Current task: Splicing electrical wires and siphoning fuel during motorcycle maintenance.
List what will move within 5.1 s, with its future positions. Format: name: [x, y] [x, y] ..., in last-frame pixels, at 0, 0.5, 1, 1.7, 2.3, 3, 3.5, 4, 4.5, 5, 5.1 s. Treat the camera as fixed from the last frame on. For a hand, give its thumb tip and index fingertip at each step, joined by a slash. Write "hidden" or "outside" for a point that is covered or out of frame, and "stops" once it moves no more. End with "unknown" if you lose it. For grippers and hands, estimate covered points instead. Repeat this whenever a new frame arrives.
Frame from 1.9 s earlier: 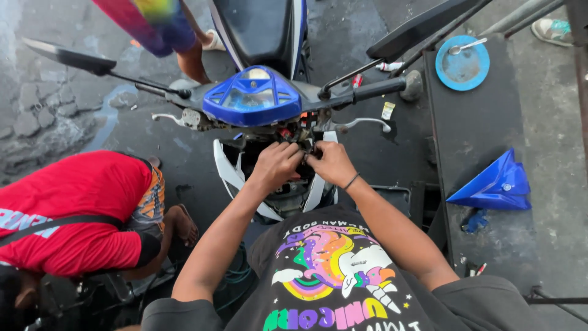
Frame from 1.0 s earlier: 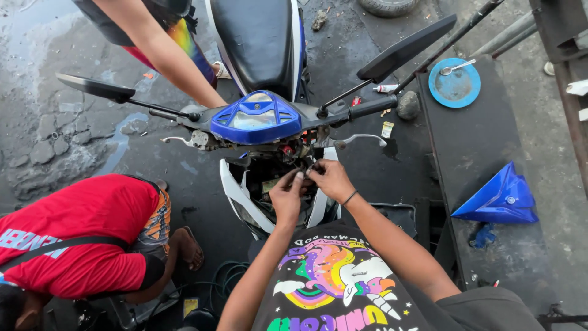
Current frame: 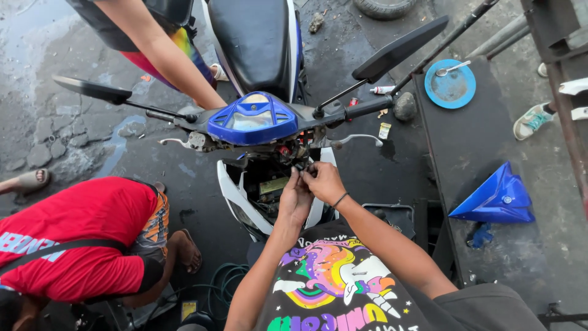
left hand: [294, 171]/[305, 170] [292, 173]/[297, 171] [289, 169]/[293, 171] [288, 172]/[288, 170] [290, 168]/[296, 167] [286, 168]/[295, 164] [288, 171]/[295, 167] [292, 164]/[293, 167] [289, 170]/[289, 170] [291, 168]/[293, 165] [287, 169]/[292, 166]

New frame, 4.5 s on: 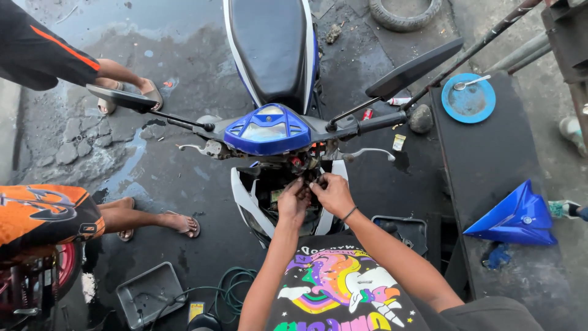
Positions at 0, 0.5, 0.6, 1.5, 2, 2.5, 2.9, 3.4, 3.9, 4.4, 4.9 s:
left hand: [301, 180]/[301, 179] [303, 178]/[306, 174] [299, 178]/[304, 176] [306, 177]/[311, 177] [298, 180]/[304, 181] [305, 176]/[307, 176] [300, 173]/[306, 174] [304, 178]/[307, 180] [300, 176]/[305, 175] [299, 182]/[303, 175] [296, 181]/[311, 174]

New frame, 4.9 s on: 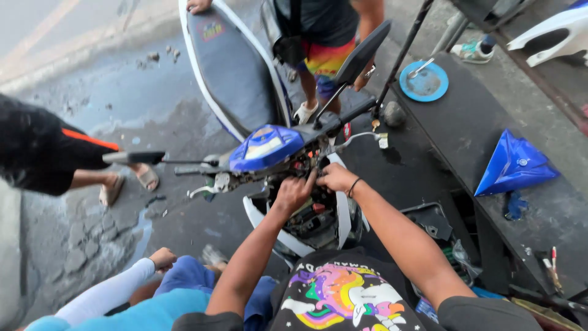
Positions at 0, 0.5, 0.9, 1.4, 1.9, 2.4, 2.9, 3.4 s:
black electrical wire bundle: [316, 177] [315, 174] [319, 171] [304, 170] [303, 175] [310, 169] [306, 171] [310, 175]
left hand: [305, 182]/[316, 170] [307, 183]/[310, 177] [311, 181]/[315, 177] [304, 174]/[307, 171] [302, 180]/[303, 175] [305, 175]/[304, 171] [304, 173]/[310, 168] [302, 175]/[305, 172]
right hand: [316, 182]/[321, 186] [317, 180]/[322, 184] [322, 176]/[324, 176] [305, 175]/[304, 170] [305, 174]/[304, 173] [308, 173]/[306, 178] [362, 227]/[358, 227] [317, 176]/[322, 174]

